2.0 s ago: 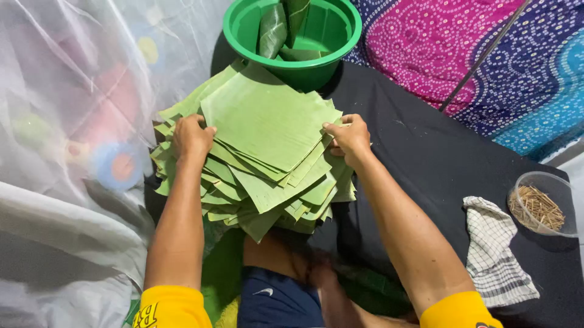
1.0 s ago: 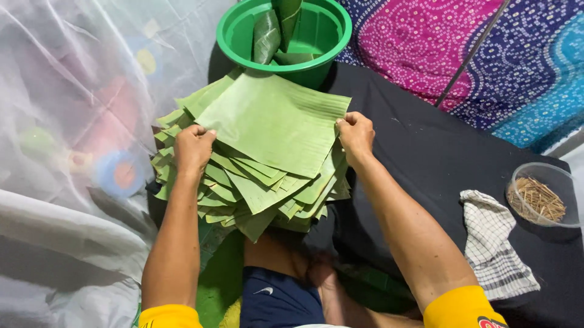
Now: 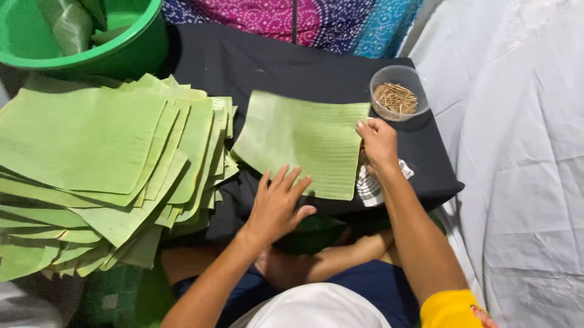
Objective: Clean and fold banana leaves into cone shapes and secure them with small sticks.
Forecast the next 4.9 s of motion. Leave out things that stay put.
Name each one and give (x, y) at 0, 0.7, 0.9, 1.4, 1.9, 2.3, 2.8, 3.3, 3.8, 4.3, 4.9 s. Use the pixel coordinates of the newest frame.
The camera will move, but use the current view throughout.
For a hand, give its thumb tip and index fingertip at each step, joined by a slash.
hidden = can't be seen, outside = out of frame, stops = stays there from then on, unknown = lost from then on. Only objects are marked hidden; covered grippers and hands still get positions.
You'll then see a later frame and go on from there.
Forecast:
banana leaf sheet: (301, 143) (298, 147) (293, 143) (297, 142) (322, 147) (329, 139) (323, 146) (300, 153) (296, 152) (314, 143) (309, 146)
white checkered cloth: (372, 185) (372, 185) (372, 185) (375, 148) (329, 139) (302, 148) (364, 132) (320, 120) (317, 120) (337, 117) (330, 120)
left hand: (309, 216)/(309, 180) (277, 178)/(281, 172) (266, 173)/(270, 165) (259, 159)/(258, 150) (270, 131)/(269, 125) (270, 135)/(275, 129) (272, 136)/(277, 131) (273, 138)/(278, 137) stops
right hand: (359, 124)/(359, 132) (318, 213)/(315, 207) (369, 170)/(374, 168) (387, 148)/(393, 136) (331, 148)/(334, 134) (287, 162)/(286, 139) (364, 135)/(365, 122) (301, 126)/(304, 106) (307, 127)/(309, 114) (321, 117)/(328, 99) (317, 119)/(328, 104)

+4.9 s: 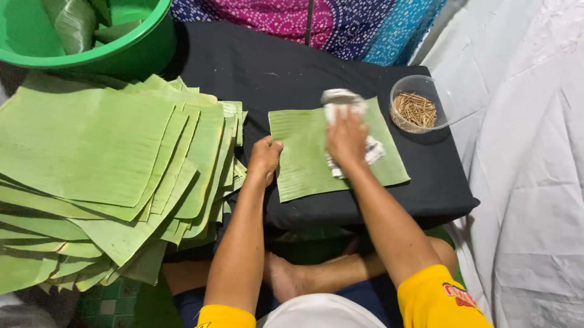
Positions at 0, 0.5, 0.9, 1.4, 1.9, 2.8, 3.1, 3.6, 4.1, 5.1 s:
banana leaf sheet: (319, 150) (345, 140) (311, 152) (357, 136) (356, 136) (329, 143) (330, 88) (330, 147) (341, 139) (317, 171)
white checkered cloth: (349, 128) (296, 138) (336, 121) (327, 138) (333, 145) (395, 148) (409, 144) (437, 131) (297, 160) (322, 121)
left hand: (282, 141)/(288, 139) (273, 133)/(281, 139) (277, 137)/(281, 144) (274, 134)/(282, 136) (278, 133)/(286, 136) (285, 141)/(285, 133) (268, 105)/(276, 88) (283, 187)/(299, 182) (277, 181)/(276, 165) (281, 181)/(278, 162)
right hand: (329, 123)/(341, 107) (278, 136)/(273, 124) (319, 115)/(322, 101) (305, 135)/(312, 118) (308, 143)/(317, 122) (385, 149)/(387, 133) (411, 139)/(414, 126) (436, 138)/(441, 124) (286, 176)/(284, 151) (305, 131)/(308, 110)

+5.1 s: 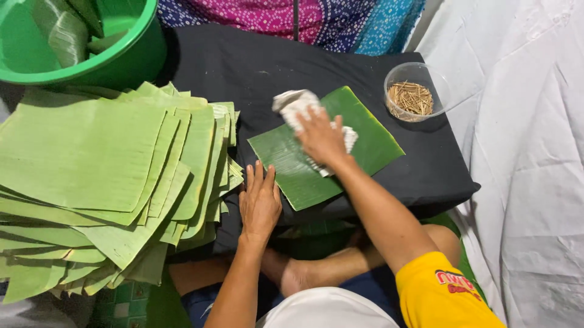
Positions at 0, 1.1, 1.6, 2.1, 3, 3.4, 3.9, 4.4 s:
banana leaf sheet: (310, 173) (339, 154) (314, 151) (328, 155) (325, 159) (319, 166) (311, 170) (316, 169)
white checkered cloth: (310, 123) (417, 145) (436, 166) stops
left hand: (275, 185)/(270, 166) (284, 178)/(286, 168) (244, 129)/(250, 122) (268, 140)/(264, 132) (319, 158)/(310, 136) (307, 132)/(301, 118) (306, 144)/(324, 129) (299, 134)/(314, 126)
right hand: (297, 134)/(299, 112) (418, 158)/(414, 141) (387, 170)/(413, 114) (408, 162)/(396, 130) (370, 153)/(373, 129) (358, 171)/(347, 152) (353, 180)/(337, 165) (370, 166)/(359, 153)

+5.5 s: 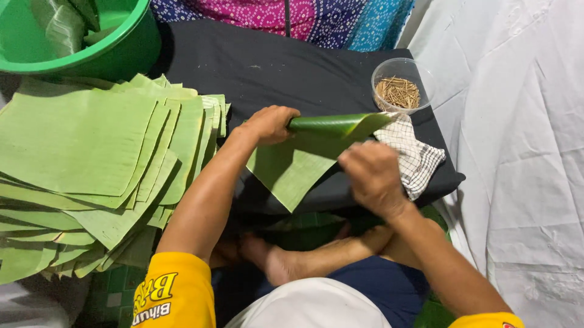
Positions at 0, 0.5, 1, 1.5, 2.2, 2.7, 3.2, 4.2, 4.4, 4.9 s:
banana leaf sheet: (310, 146) (330, 133) (327, 152) (308, 132) (322, 125) (297, 145) (293, 150) (289, 152) (285, 151) (287, 156)
left hand: (291, 136)/(295, 126) (313, 147)/(318, 116) (308, 150)/(329, 148) (316, 150)/(286, 124) (311, 165)/(314, 152) (287, 126)/(274, 103) (284, 129)/(284, 122) (297, 167)/(296, 160) (293, 151)/(290, 145) (283, 143)/(279, 141)
right hand: (355, 160)/(352, 149) (347, 154)/(339, 146) (349, 135)/(348, 135) (337, 161)/(323, 150) (328, 162)/(320, 149) (320, 176)/(303, 157) (305, 177)/(317, 138) (301, 193)/(298, 154) (299, 188)/(311, 140) (316, 165)/(306, 147)

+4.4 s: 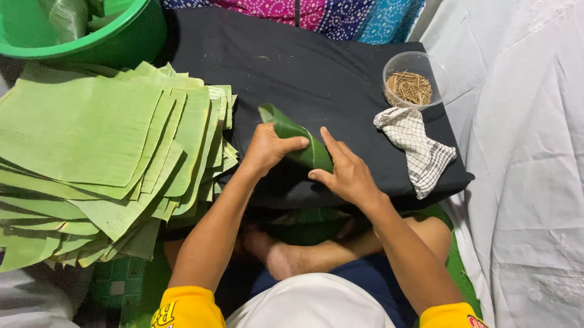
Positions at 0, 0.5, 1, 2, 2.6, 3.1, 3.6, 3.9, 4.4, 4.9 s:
banana leaf sheet: (297, 141) (298, 146) (296, 143) (293, 152) (294, 144) (295, 135) (308, 111) (307, 107) (303, 112) (356, 93)
left hand: (305, 141)/(302, 135) (295, 132)/(290, 130) (301, 151)/(299, 141) (298, 145)/(301, 143) (299, 145)/(298, 137) (302, 138)/(301, 130) (299, 129)/(279, 113) (318, 142)/(313, 123) (300, 130)/(298, 115) (354, 114)/(338, 99)
right hand: (309, 179)/(323, 131) (328, 156)/(318, 137) (331, 152)/(321, 134) (325, 152)/(328, 135) (332, 148)/(329, 131) (324, 157)/(324, 133) (330, 145)/(329, 128) (326, 147)/(324, 133) (359, 131)/(360, 122) (423, 97)/(423, 92)

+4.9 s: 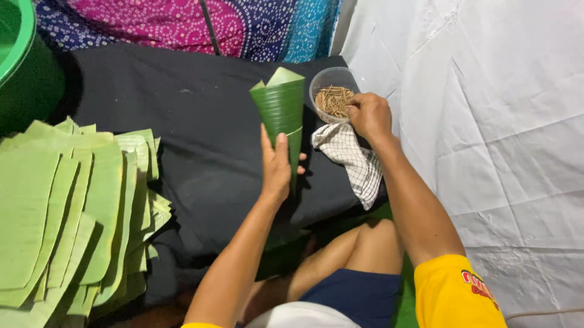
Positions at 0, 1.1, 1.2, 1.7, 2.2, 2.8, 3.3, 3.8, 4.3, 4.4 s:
banana leaf sheet: (282, 114) (306, 90) (305, 90) (301, 92) (295, 89) (268, 115) (247, 128) (255, 130) stops
small wooden stick: hidden hidden hidden hidden hidden (284, 157) (261, 174) (262, 178) stops
left hand: (283, 136)/(266, 121) (308, 111)/(292, 95) (307, 111)/(297, 96) (303, 110)/(295, 98) (294, 116)/(284, 101) (265, 149)/(250, 126) (243, 165)/(227, 141) (249, 173)/(230, 147) stops
right hand: (348, 106)/(349, 101) (339, 115)/(339, 116) (338, 110)/(338, 109) (337, 110)/(339, 108) (344, 114)/(340, 109) (295, 166)/(291, 159) (274, 184)/(269, 176) stops

